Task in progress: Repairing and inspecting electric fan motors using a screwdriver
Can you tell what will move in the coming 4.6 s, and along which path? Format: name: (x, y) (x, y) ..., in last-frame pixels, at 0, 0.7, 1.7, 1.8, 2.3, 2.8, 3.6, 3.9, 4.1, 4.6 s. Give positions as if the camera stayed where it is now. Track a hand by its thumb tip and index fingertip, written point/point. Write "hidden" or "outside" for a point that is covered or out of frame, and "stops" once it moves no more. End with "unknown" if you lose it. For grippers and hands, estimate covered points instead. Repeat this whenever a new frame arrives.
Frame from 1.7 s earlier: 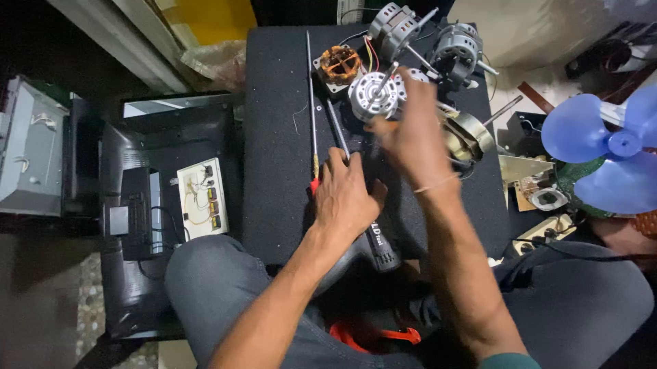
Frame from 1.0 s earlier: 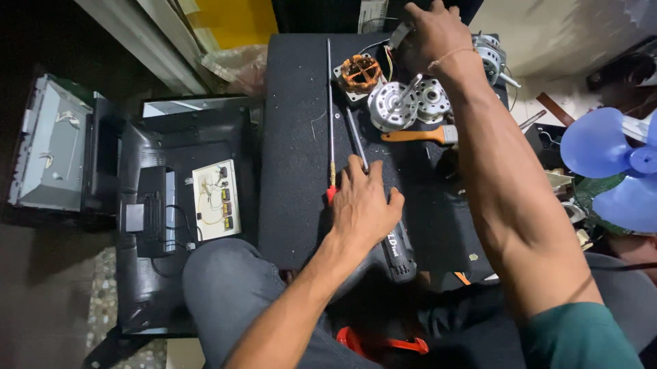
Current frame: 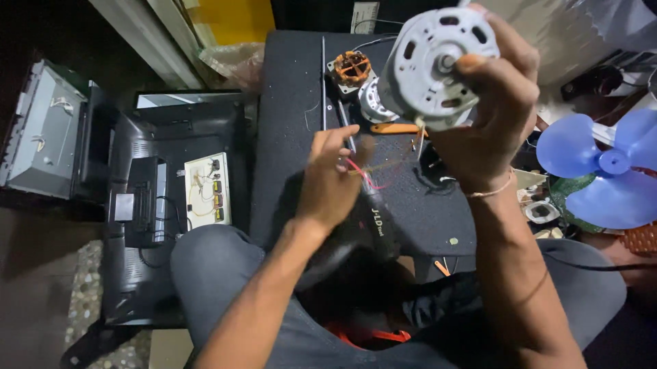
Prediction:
silver fan motor with red and yellow wires: (436, 70) (452, 148) (523, 197) (524, 199) (504, 177) (523, 170) (527, 180) (527, 185) stops
left hand: (366, 147)/(360, 130) (429, 187)/(423, 192) (458, 224)/(444, 196) (455, 225)/(444, 197) (445, 210)/(437, 184) (467, 212)/(455, 182) (472, 220)/(460, 195) stops
right hand: (416, 73)/(474, 64) (430, 185)/(474, 103) (593, 213)/(518, 158) (608, 199)/(525, 159) (553, 171)/(501, 143) (568, 163)/(514, 135) (581, 141)/(531, 148) (574, 144)/(533, 156) (569, 140)/(533, 154) (562, 147)/(532, 151)

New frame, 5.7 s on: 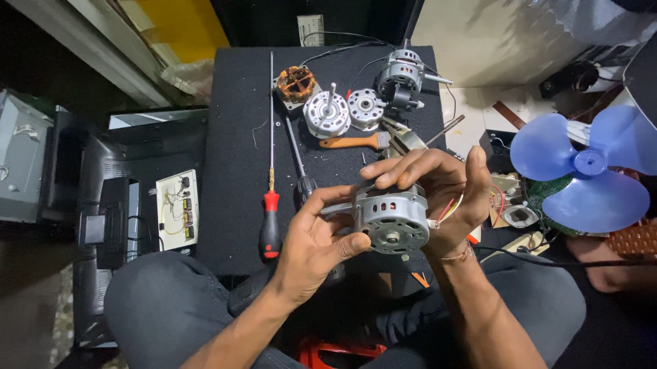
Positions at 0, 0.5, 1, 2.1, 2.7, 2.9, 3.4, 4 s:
silver fan motor with red and yellow wires: (391, 216) (380, 212) (363, 211) (364, 234) (372, 254) (377, 246) (384, 244) (393, 242)
left hand: (366, 241)/(356, 193) (349, 221)/(350, 185) (332, 206)/(346, 181) (379, 247)/(363, 223) (367, 237)/(402, 259) (379, 234)/(402, 284) (357, 262)/(359, 238) (272, 231)/(258, 227)
right hand: (476, 152)/(404, 189) (472, 152)/(394, 186) (458, 151)/(381, 180) (369, 151)/(354, 180) (361, 199)/(352, 221) (379, 193)/(364, 221) (372, 216)/(384, 233) (394, 199)/(382, 210)

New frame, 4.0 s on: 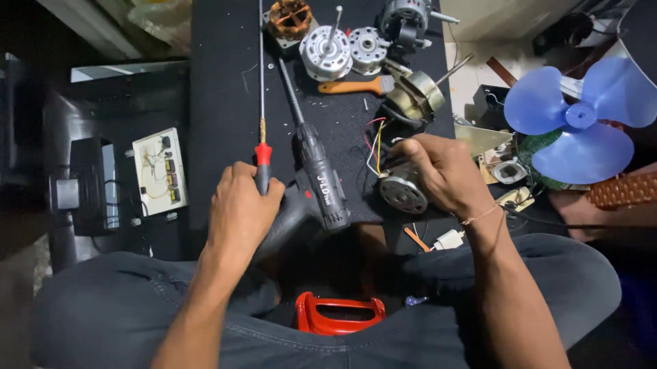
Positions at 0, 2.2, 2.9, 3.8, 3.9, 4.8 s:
silver fan motor with red and yellow wires: (406, 184) (396, 193) (391, 192) (390, 195) (388, 193) (394, 189)
long screwdriver with red and black handle: (263, 126) (288, 345) (278, 344) (271, 336) (269, 334) (277, 354)
left hand: (273, 180)/(257, 178) outside/(265, 356) outside/(260, 356) unknown
right hand: (408, 138)/(393, 153) (381, 146)/(371, 171) (385, 148)/(366, 178) (403, 132)/(367, 171) (416, 142)/(377, 164) (405, 144)/(383, 157)

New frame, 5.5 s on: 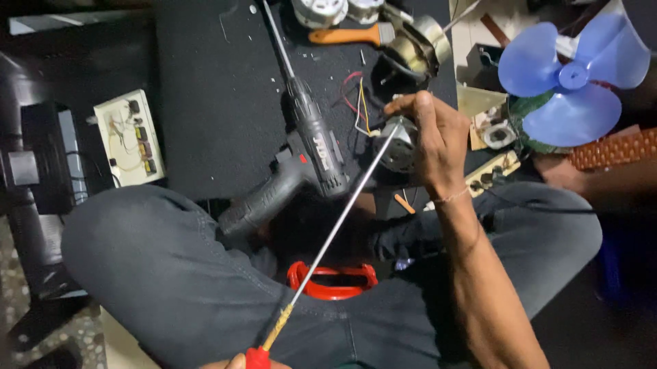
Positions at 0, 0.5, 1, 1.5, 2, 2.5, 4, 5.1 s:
silver fan motor with red and yellow wires: (402, 144) (409, 144) (403, 133) (389, 125) (389, 125) (393, 127) (340, 59) (338, 57)
long screwdriver with red and black handle: (244, 284) (180, 176) (247, 62) (268, 50) outside stops
brass-coloured fan motor with long shaft: (419, 48) (419, 48) (419, 48) (419, 48) (419, 48) (419, 48) (472, 60) (404, 63)
right hand: (425, 94)/(388, 114) (475, 104)/(416, 107) (457, 91)/(404, 99) (449, 87)/(430, 86) (466, 68)/(454, 57) outside (516, 27)/(464, 32) (393, 94)/(450, 7)

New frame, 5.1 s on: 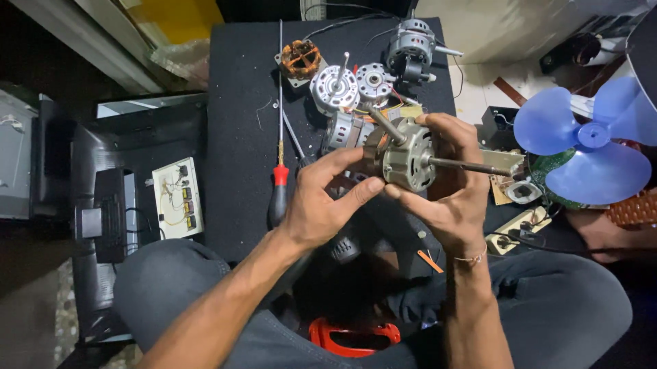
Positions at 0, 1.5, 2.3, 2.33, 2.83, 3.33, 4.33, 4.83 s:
long screwdriver with red and black handle: (281, 149) (281, 149) (253, 154) (255, 154) (253, 156) (249, 161) (394, 338) (373, 343)
brass-coloured fan motor with long shaft: (400, 154) (261, 79) (299, 102) (299, 99) (304, 117) stops
grey fan motor with black gearbox: (413, 51) (408, 50) (445, 91) (445, 97) (454, 137) (461, 131) stops
left hand: (377, 182)/(375, 153) (253, 73)/(265, 93) (281, 84)/(278, 88) (280, 83)/(278, 89) (266, 133)/(252, 124) (243, 153)/(245, 140) (374, 353)/(382, 341) unknown
right hand: (387, 186)/(430, 120) (409, 29)/(443, 29) (463, 75)/(439, 62) (465, 84)/(438, 70) (493, 132)/(448, 100) (512, 127)/(452, 103) (520, 130)/(452, 108) (510, 129)/(447, 111)

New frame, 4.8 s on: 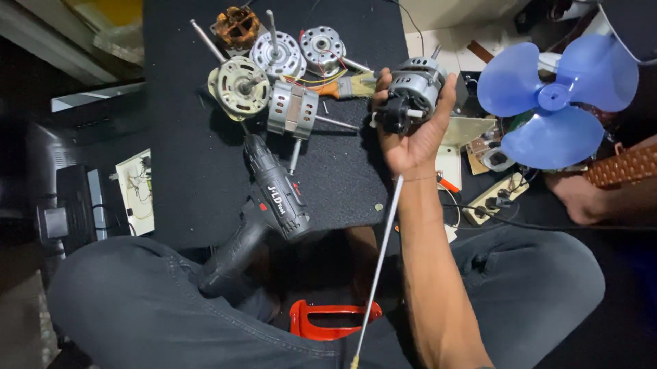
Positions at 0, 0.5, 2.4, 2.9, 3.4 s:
long screwdriver with red and black handle: (338, 318) (329, 323) hidden (319, 287) (314, 283)
grey fan motor with black gearbox: (411, 94) (374, 99) (379, 94) stops
right hand: (454, 83)/(392, 71) (412, 83)/(359, 74) (413, 72)/(362, 74) (410, 75)/(349, 66) (410, 71)/(348, 67)

